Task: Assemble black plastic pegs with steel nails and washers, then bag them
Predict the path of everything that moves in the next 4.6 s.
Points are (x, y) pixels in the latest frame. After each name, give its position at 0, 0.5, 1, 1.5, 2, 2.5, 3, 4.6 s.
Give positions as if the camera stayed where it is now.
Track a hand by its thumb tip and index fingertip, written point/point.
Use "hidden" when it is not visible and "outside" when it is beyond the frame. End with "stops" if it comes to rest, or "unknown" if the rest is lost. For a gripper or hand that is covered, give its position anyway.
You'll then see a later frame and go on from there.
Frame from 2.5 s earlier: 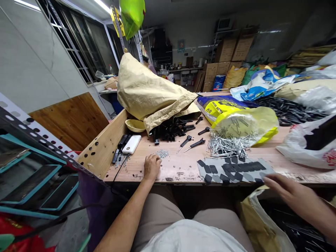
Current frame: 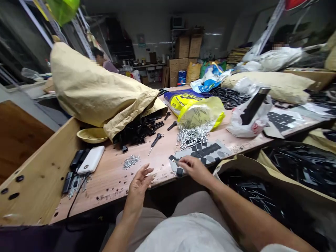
black plastic peg with nail: (177, 162) (169, 186) (210, 173) hidden hidden hidden hidden hidden
black plastic peg with nail: (155, 141) (155, 141) (155, 141) (155, 141) (156, 142) (141, 171) (145, 175) hidden
left hand: (152, 175)/(149, 165) (143, 177)/(140, 170) (118, 180)/(121, 175) (126, 172)/(128, 174) (127, 175)/(126, 176) (131, 173)/(130, 174) (138, 176)/(136, 178) (140, 174)/(136, 166)
right hand: (181, 163)/(181, 165) (175, 180)/(176, 183) (211, 177)/(211, 177) (201, 165)/(200, 162) (151, 153)/(149, 153) (140, 172)/(139, 173) (146, 177)/(145, 178) (213, 149)/(213, 151)

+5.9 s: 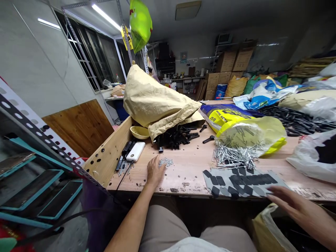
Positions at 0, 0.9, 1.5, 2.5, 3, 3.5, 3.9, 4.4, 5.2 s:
bunch of black plastic pegs: hidden (179, 137) (195, 159) (197, 161) (203, 162) (201, 162) (192, 151) (190, 154) (192, 159)
left hand: (165, 163)/(161, 155) (162, 162)/(159, 156) (170, 161)/(172, 152) (188, 163)/(203, 155) (198, 171)/(205, 158) (197, 165)/(200, 157) (194, 156)/(192, 151) (197, 162)/(190, 150) (197, 166)/(193, 155)
right hand: (271, 197)/(267, 191) (174, 148)/(173, 148) (202, 152)/(199, 149) (206, 161)/(203, 157) (205, 157)/(201, 157) (201, 156)/(196, 154) (202, 141)/(196, 140) (197, 148)/(194, 141) (196, 158)/(194, 150)

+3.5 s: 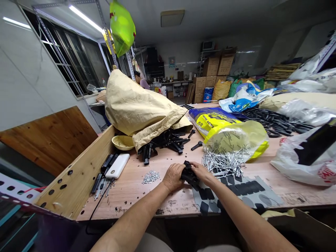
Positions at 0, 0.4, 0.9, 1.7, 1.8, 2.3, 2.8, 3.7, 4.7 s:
bunch of black plastic pegs: (190, 175) (179, 163) (177, 169) (177, 176) (179, 175) (178, 174) (178, 177) (174, 172) (181, 177)
left hand: (186, 179)/(188, 170) (182, 169)/(179, 163) (184, 177)/(177, 162) (184, 182)/(180, 169) (185, 182)/(182, 169) (185, 182)/(183, 176) (184, 182)/(180, 168) (183, 179)/(179, 171) (188, 182)/(182, 173)
right hand: (190, 167)/(185, 165) (188, 153)/(183, 150) (182, 162)/(180, 154) (181, 176)/(180, 165) (181, 176)/(180, 165) (196, 172)/(194, 163) (180, 166)/(179, 163) (219, 173)/(215, 171) (213, 172)/(211, 173)

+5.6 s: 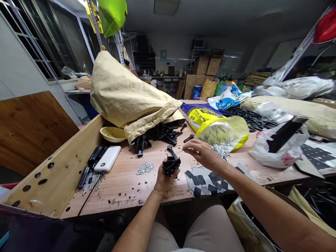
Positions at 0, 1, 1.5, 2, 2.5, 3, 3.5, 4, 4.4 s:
bunch of black plastic pegs: (171, 165) (172, 168) (168, 166) (168, 166) (170, 166) (178, 168) (182, 172) (184, 172) (184, 169)
handful of steel nails: hidden hidden hidden (211, 145) (215, 148) (206, 155) (198, 163) (196, 166) (192, 165)
left hand: (180, 170)/(175, 163) (179, 169)/(172, 160) (176, 168)/(167, 159) (177, 167)/(168, 160) (179, 170)/(171, 162) (185, 171)/(178, 163) (189, 174)/(185, 166) (189, 173)/(185, 163) (196, 174)/(191, 165)
right hand: (184, 151)/(182, 152) (195, 147)/(195, 148) (201, 153)/(197, 153) (210, 144)/(209, 144) (215, 146)/(213, 147) (211, 150)/(206, 149) (198, 165)/(195, 166) (201, 172)/(194, 166) (194, 166)/(191, 166)

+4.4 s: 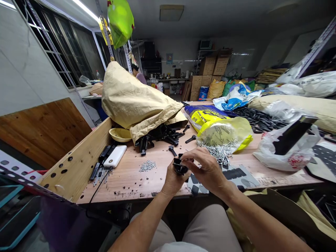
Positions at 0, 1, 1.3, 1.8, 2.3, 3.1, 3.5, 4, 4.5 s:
bunch of black plastic pegs: (180, 166) (162, 153) (170, 156) (176, 162) (173, 156) (168, 149) (177, 156) (177, 159) (171, 146)
left hand: (191, 171)/(187, 163) (173, 155)/(170, 150) (177, 161)/(172, 152) (182, 169)/(179, 156) (181, 164)/(176, 153) (178, 157)/(175, 148) (185, 168)/(178, 149) (184, 169)/(182, 152) (178, 148)/(173, 145)
right hand: (183, 162)/(181, 161) (191, 151)/(191, 152) (187, 141)/(189, 130) (177, 153)/(173, 150) (185, 153)/(184, 139) (178, 158)/(177, 147) (173, 164)/(183, 145) (174, 158)/(179, 145) (169, 163)/(172, 159)

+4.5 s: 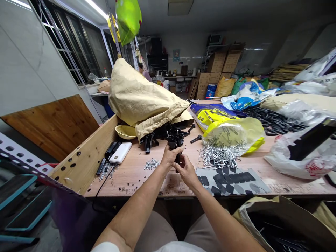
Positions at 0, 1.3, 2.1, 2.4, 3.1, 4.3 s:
bunch of black plastic pegs: (176, 146) (181, 154) (192, 167) (192, 168) (187, 164) (187, 164)
left hand: (183, 148)/(178, 144) (186, 161)/(182, 151) (188, 173)/(190, 157) (187, 179)/(188, 152) (147, 172)/(151, 169) (155, 169)/(157, 170)
right hand: (174, 163)/(176, 159) (190, 151)/(181, 146) (195, 156)/(192, 153) (201, 157)/(198, 153) (173, 174)/(174, 175) (179, 177)/(178, 178)

